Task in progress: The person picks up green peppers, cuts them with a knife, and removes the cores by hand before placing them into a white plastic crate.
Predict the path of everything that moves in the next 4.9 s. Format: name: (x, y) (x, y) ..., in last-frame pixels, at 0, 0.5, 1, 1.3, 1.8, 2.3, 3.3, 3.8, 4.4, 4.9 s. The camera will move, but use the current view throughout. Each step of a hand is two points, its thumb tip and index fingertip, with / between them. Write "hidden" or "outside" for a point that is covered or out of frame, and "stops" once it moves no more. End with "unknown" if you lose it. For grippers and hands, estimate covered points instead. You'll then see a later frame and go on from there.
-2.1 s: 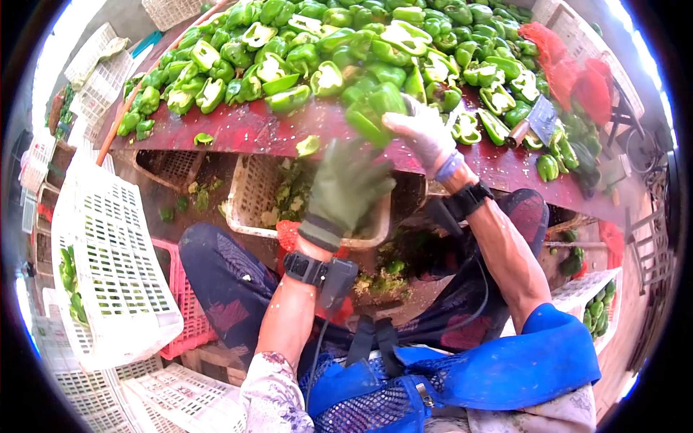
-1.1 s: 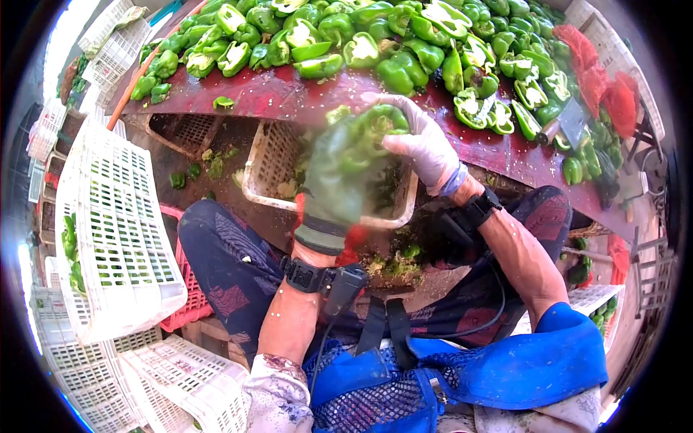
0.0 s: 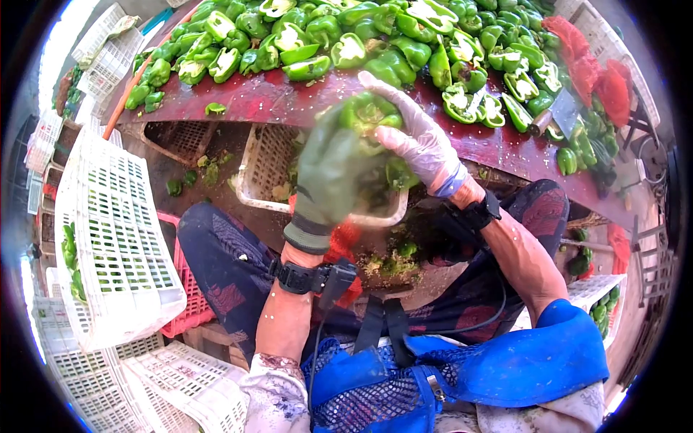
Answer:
large green pepper piece: (368, 119) (370, 117) (342, 153) (347, 160) (314, 150) (334, 151) (354, 159) (362, 165) (330, 157) hidden
left hand: (357, 132)/(356, 108) (379, 138)/(350, 99) (330, 134)/(349, 126) (353, 141)/(353, 133) (289, 139)/(307, 123) (311, 144)/(317, 108) (333, 150)/(334, 134) (352, 159)/(341, 143) (318, 155)/(302, 137) (347, 147)/(349, 133)
right hand: (373, 137)/(371, 87) (379, 116)/(383, 107) (367, 183)/(341, 145) (360, 182)/(357, 154) (375, 102)/(377, 81) (342, 155)/(343, 138) (364, 147)/(357, 134) (369, 120)/(364, 125) (379, 137)/(373, 124) (456, 114)/(470, 109)

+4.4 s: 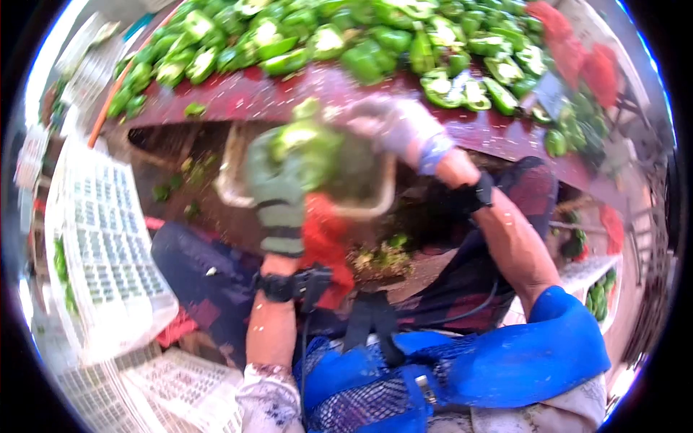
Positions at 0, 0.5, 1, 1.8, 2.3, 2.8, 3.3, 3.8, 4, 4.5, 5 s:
green pepper half: (444, 89) (440, 85) (354, 121) (361, 131) (347, 137) hidden hidden hidden hidden hidden hidden
small green pepper half: (476, 95) (476, 95) (476, 95) (476, 95) (476, 95) (460, 93) (418, 121) (355, 165) (365, 147) (360, 145) (367, 164)
left hand: (297, 147)/(280, 131) (325, 138)/(327, 124) (314, 117)/(356, 109) (282, 125)/(328, 104) (312, 137)/(304, 112) (334, 138)/(340, 127) (342, 148)/(358, 144) (330, 144)/(353, 139) (359, 155)/(360, 135) (335, 155)/(343, 126) (337, 147)/(362, 139)
right hand: (357, 125)/(352, 113) (437, 99)/(452, 94) (385, 142)/(374, 131) (368, 148)/(350, 117) (359, 146)/(357, 110) (459, 105)/(464, 82) (361, 190)/(346, 153) (354, 192)/(347, 164) (359, 173)/(355, 139) (366, 174)/(352, 141) (372, 159)/(356, 155)

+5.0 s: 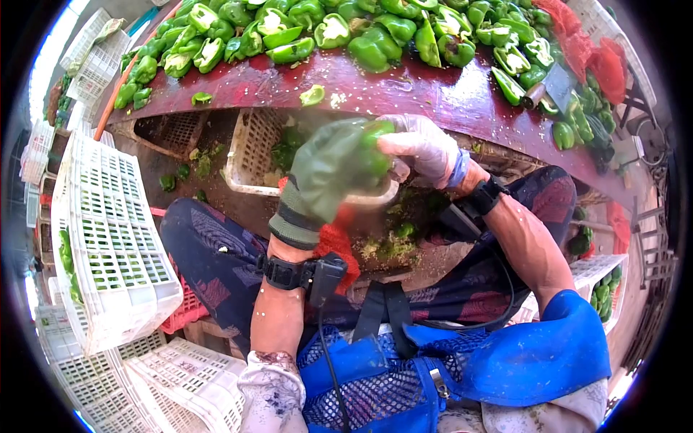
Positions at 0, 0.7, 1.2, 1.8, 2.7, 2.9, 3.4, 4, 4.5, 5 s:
narrow green pepper piece: (509, 86) (508, 80) (415, 135) (349, 170) (300, 147) (312, 118) (285, 117) (110, 359) hidden hidden
left hand: (343, 131)/(369, 123) (318, 120)/(309, 108) (394, 133)/(417, 130) (350, 142)/(350, 124) (265, 133)/(281, 102) (312, 127)/(307, 96) (272, 102)/(253, 73) (100, 341)/(77, 329) (132, 255)/(114, 226) (365, 82)/(367, 75)
right hand: (379, 143)/(362, 140) (515, 81)/(517, 76) (426, 150)/(431, 138) (362, 187)/(349, 177) (344, 128)/(341, 115) (320, 158)/(336, 149) (359, 130)/(361, 110) (371, 149)/(374, 140) (395, 29)/(402, 15) (443, 18)/(438, 16)

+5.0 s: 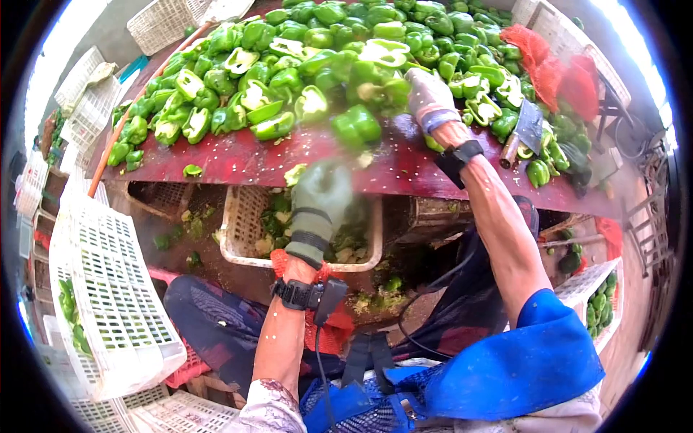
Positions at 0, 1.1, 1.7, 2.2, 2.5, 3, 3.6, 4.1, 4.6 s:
cleaver with wooden handle: (525, 129) (525, 129) (530, 125) (536, 80) (390, 97) (313, 180) (303, 202) (286, 246) (288, 239)
large green pepper half: (417, 78) (357, 228) (336, 229) (310, 232) (295, 223) (302, 210) (308, 197) (287, 209) (291, 200)
left hand: (342, 166)/(344, 157) (255, 205)/(264, 193) (298, 217)/(327, 199) (263, 216)/(306, 190) (258, 208)/(294, 187) (259, 211)/(299, 186) (301, 201)/(306, 192) (315, 247)/(315, 217) (317, 245)/(315, 217)
right hand: (414, 84)/(409, 82) (369, 208)/(355, 198) (503, 134)/(517, 119) (531, 119)/(528, 112) (432, 176)/(431, 144) (366, 235)/(365, 203) (368, 241)/(358, 209) (361, 262)/(343, 232) (367, 253)/(346, 220)

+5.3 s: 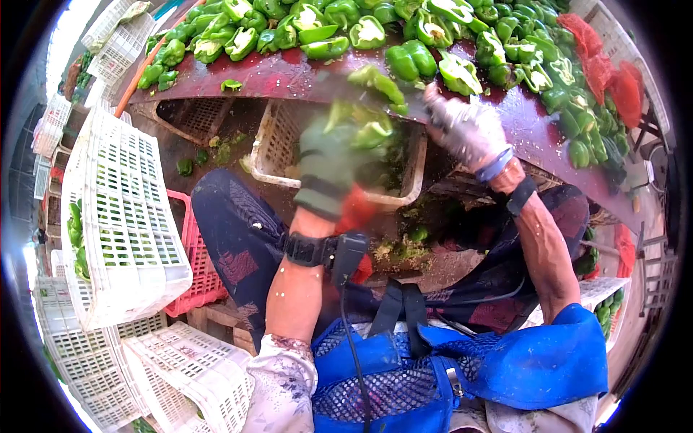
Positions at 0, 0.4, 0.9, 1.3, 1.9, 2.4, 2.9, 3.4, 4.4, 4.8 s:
cleaver with wooden handle: (374, 89) (483, 25) (502, 51) (502, 51) (502, 40) (316, 124) (382, 67) (479, 34) stops
large green pepper half: (360, 124) (336, 114) (375, 110) (388, 88) (362, 108) (355, 100) (329, 106) (365, 126) (337, 114) (349, 136)
left hand: (350, 127)/(355, 111) (321, 122)/(335, 108) (368, 120)/(375, 106) (383, 126)/(383, 107) (373, 129)/(361, 103) (353, 124)/(346, 108) (335, 111)/(333, 104) (319, 94)/(362, 99) (299, 106)/(335, 83) (299, 112)/(343, 90)
right hand: (436, 123)/(429, 94) (486, 54)/(501, 35) (379, 116)/(379, 124) (398, 96)/(390, 116) (512, 67)/(515, 58) (414, 172)/(393, 120) (439, 114)/(429, 73) (365, 114)/(372, 105) (352, 141)/(359, 151) (367, 129)/(359, 154)

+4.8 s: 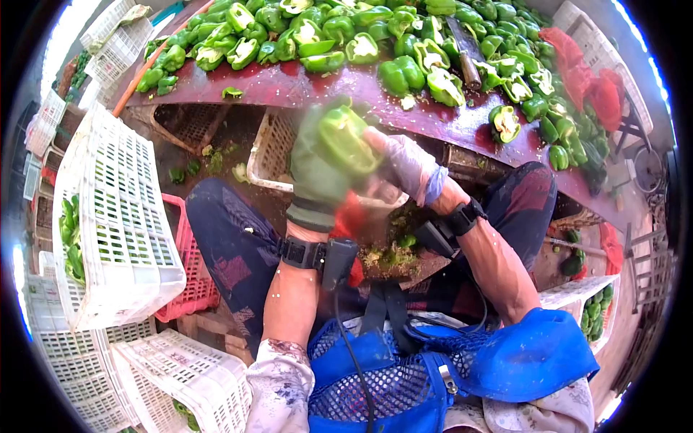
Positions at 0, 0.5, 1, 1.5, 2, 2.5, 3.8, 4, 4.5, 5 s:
large green pepper half: (349, 139) (327, 133) (61, 175) hidden hidden hidden hidden hidden hidden hidden
green pepper half with white core: (446, 88) (446, 88) (446, 88) (419, 101) (386, 117) (348, 138) (304, 154) (308, 151) (333, 159) (298, 132)
left hand: (305, 116)/(344, 98) (288, 118)/(328, 104) (65, 176)/(79, 140) (251, 122)/(267, 122) (306, 127)/(324, 129) (322, 139)/(328, 124) (274, 139)/(299, 126) (293, 131)/(324, 123) (326, 138)/(338, 120) (306, 124)/(293, 109)
right hand: (365, 132)/(356, 156) (353, 146)/(350, 124) (358, 170)/(358, 142) (432, 81)/(440, 69) (450, 97)/(451, 78) (344, 170)/(336, 135) (333, 140)/(331, 121) (332, 150)/(334, 140) (335, 148)/(334, 162) (387, 100)/(392, 93)

